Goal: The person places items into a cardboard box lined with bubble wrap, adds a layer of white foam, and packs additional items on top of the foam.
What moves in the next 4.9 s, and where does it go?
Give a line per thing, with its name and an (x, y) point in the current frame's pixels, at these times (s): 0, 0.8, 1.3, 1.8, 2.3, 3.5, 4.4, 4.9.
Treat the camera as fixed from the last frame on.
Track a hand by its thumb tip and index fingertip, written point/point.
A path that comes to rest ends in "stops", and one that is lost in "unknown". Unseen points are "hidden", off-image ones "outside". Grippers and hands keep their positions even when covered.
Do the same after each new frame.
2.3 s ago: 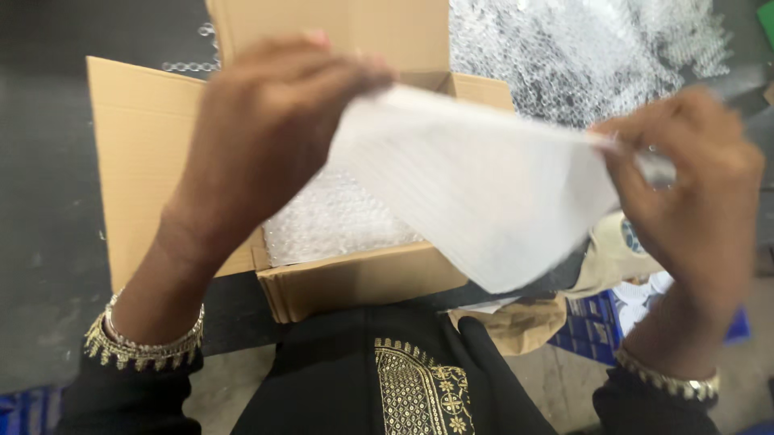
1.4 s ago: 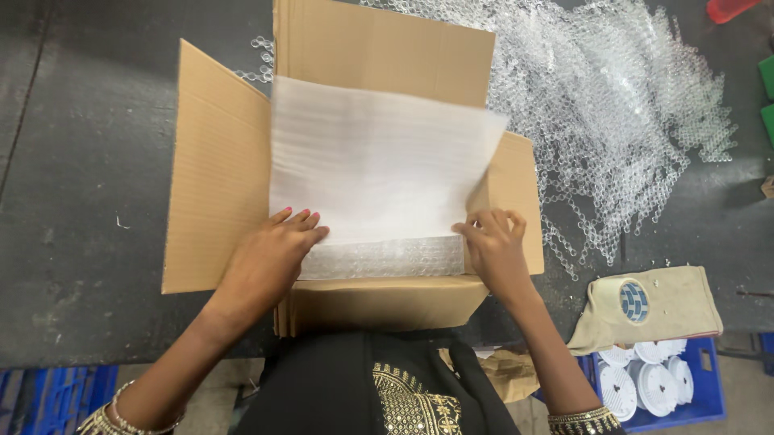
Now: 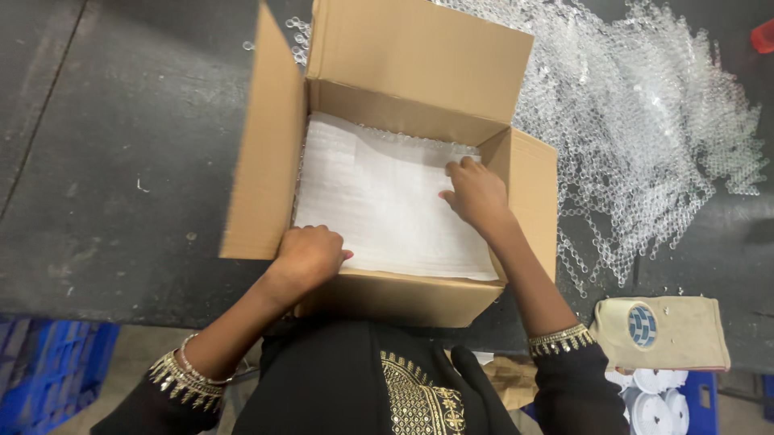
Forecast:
left hand: (350, 255)/(327, 257) (356, 246)/(335, 240) (361, 239)/(346, 229) (377, 237)/(367, 180) (375, 241)/(368, 182) (353, 224)/(371, 172) (394, 243)/(391, 171) (399, 247)/(406, 181)
right hand: (441, 194)/(451, 176) (409, 163)/(406, 144) (409, 161)/(407, 149) (412, 171)/(409, 149) (415, 157)/(415, 150) (416, 240)/(427, 194) (399, 250)/(419, 205) (402, 245)/(421, 200)

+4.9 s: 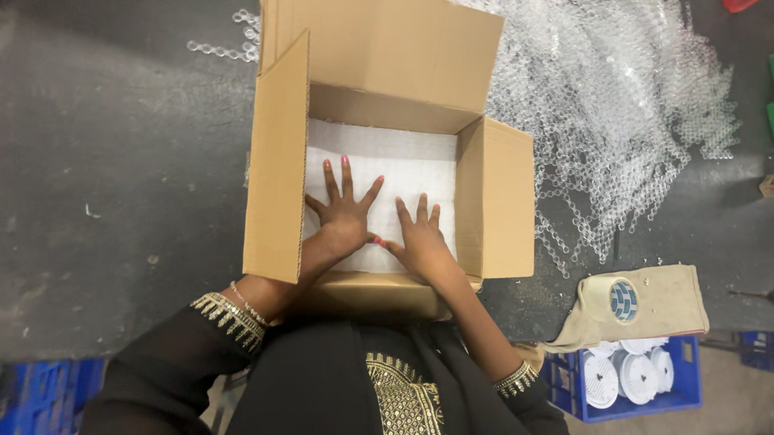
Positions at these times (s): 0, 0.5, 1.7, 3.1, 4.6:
white foam sheet: (380, 197) (391, 177) (390, 173) (404, 176) (393, 181)
bunch of clear plastic ring strips: hidden hidden (638, 96) (602, 124) (585, 130)
right hand: (383, 244)/(399, 196) (563, 123)/(575, 111) (609, 107)/(640, 89) (590, 117)/(594, 106) (545, 132)/(549, 129)

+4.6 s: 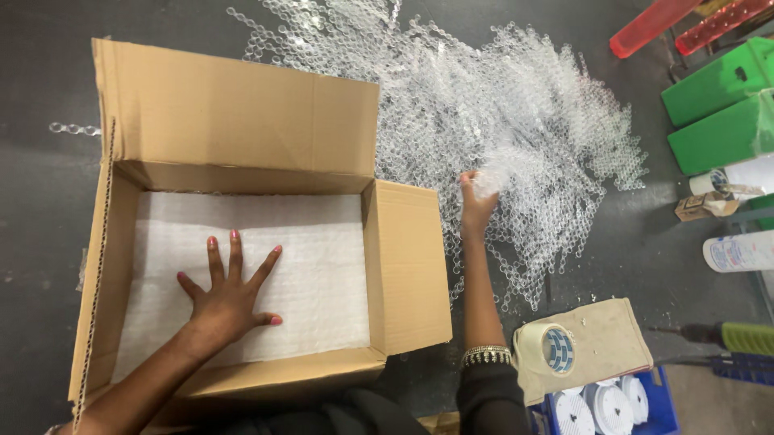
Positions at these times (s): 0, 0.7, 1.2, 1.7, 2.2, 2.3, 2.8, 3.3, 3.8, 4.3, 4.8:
white foam sheet: (248, 280) (261, 268) (270, 276) stops
bunch of clear plastic ring strips: (498, 175) (481, 172) (431, 218) (234, 355) (232, 328) (242, 320) (285, 225) (248, 216) (233, 268) (234, 234) (188, 231)
left hand: (283, 325)/(279, 250) (284, 316)/(280, 242) (295, 272)/(279, 223) (236, 218)/(309, 248) (216, 213)/(305, 227) (222, 211)/(301, 222) (198, 191)/(279, 192) (157, 194)/(257, 180) (239, 219)/(279, 223) (222, 209)/(245, 203) (254, 321)/(211, 273)
right hand: (461, 179)/(465, 176) (462, 174)/(470, 167) (414, 216)/(411, 198) (228, 346)/(215, 329) (228, 308)/(213, 299) (234, 297)/(223, 290) (272, 200)/(289, 188) (215, 219)/(228, 200) (232, 260)/(227, 258) (235, 229)/(227, 228) (193, 218)/(194, 220)

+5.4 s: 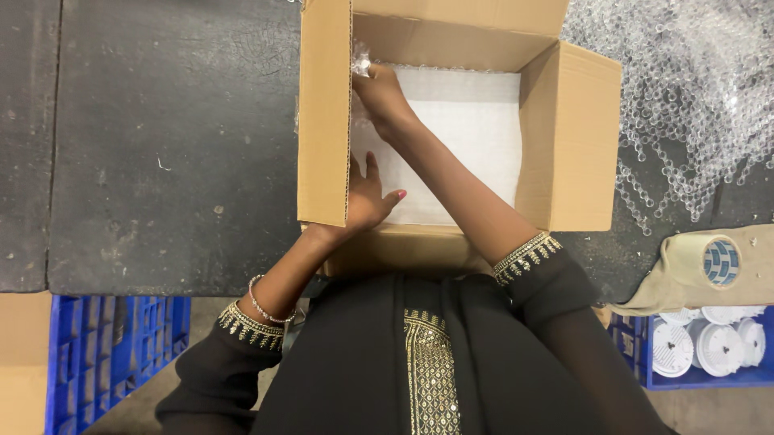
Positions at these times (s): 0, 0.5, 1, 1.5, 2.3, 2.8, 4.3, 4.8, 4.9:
bunch of clear plastic ring strips: (359, 91) (343, 105) (379, 110) stops
bunch of clear plastic ring strips: hidden hidden hidden hidden (725, 47) (708, 40) (733, 45) (719, 56) (711, 57)
left hand: (401, 193)/(365, 153) (399, 183)/(361, 152) (400, 193)/(371, 152) (451, 205)/(463, 142) (439, 202)/(467, 149) (458, 220)/(465, 151) (441, 203)/(468, 153) (444, 204)/(469, 152) (450, 209)/(469, 151)
right hand: (346, 76)/(344, 85) (371, 82)/(369, 74) (423, 109)/(427, 92) (465, 166)/(482, 116) (696, 72)/(751, 31) (685, 64)/(722, 27) (727, 24)/(732, 20) (722, 32)/(748, 32) (697, 41)/(727, 41)

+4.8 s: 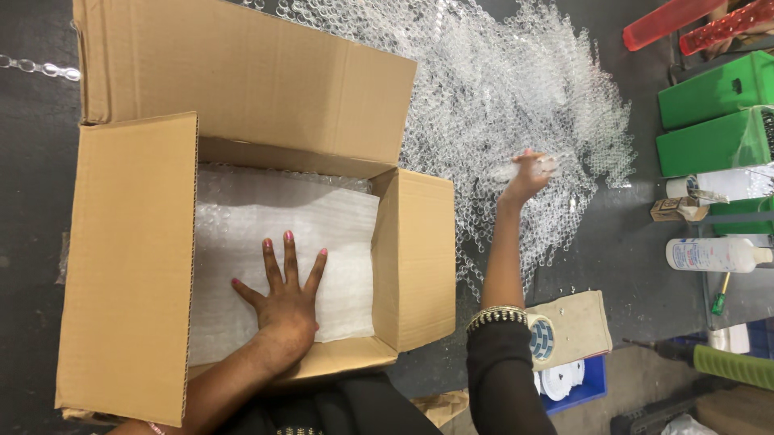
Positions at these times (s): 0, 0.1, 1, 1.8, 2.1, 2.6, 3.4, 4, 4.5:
bunch of clear plastic ring strips: (526, 167) (521, 166) (495, 181) (442, 221) (483, 213) (479, 216) (474, 206) (474, 204) (474, 211)
left hand: (296, 311)/(324, 251) (303, 316)/(323, 252) (286, 305)/(321, 249) (279, 308)/(319, 246) (278, 302)/(315, 243) stops
right hand: (526, 150)/(542, 151) (511, 154)/(530, 154) (483, 199)/(490, 202) (446, 240)/(464, 245) (469, 208)/(467, 205) (474, 204)/(486, 194) (473, 190)/(469, 195) (475, 189)/(479, 188) (476, 190)/(480, 195)

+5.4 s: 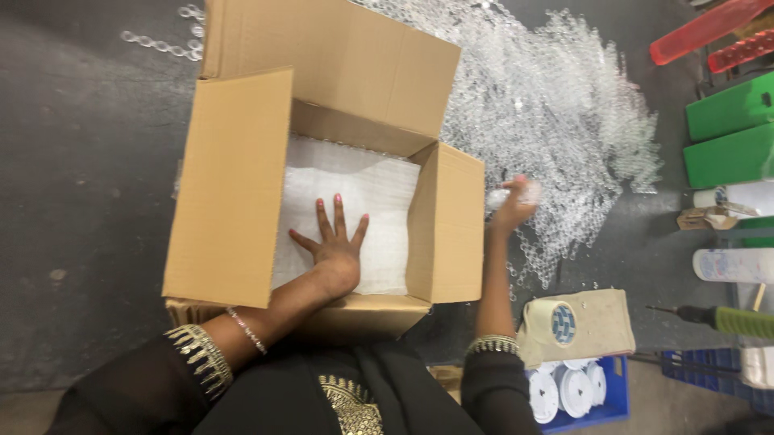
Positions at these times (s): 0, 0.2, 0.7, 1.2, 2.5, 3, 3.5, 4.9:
bunch of clear plastic ring strips: (513, 196) (564, 179) (408, 193) (328, 172) stops
left hand: (329, 260)/(365, 214) (333, 266)/(366, 213) (349, 239)/(337, 196) (258, 145)/(267, 138) (326, 236)/(309, 220) (311, 274)/(304, 237) (311, 287)/(307, 242) (311, 280)/(313, 238)
right hand: (522, 176)/(520, 182) (581, 156)/(569, 168) (398, 167)/(391, 171) (320, 158)/(311, 160) (386, 160)/(384, 146) (511, 239)/(515, 235) (500, 215)/(524, 202) (518, 166)/(538, 169)

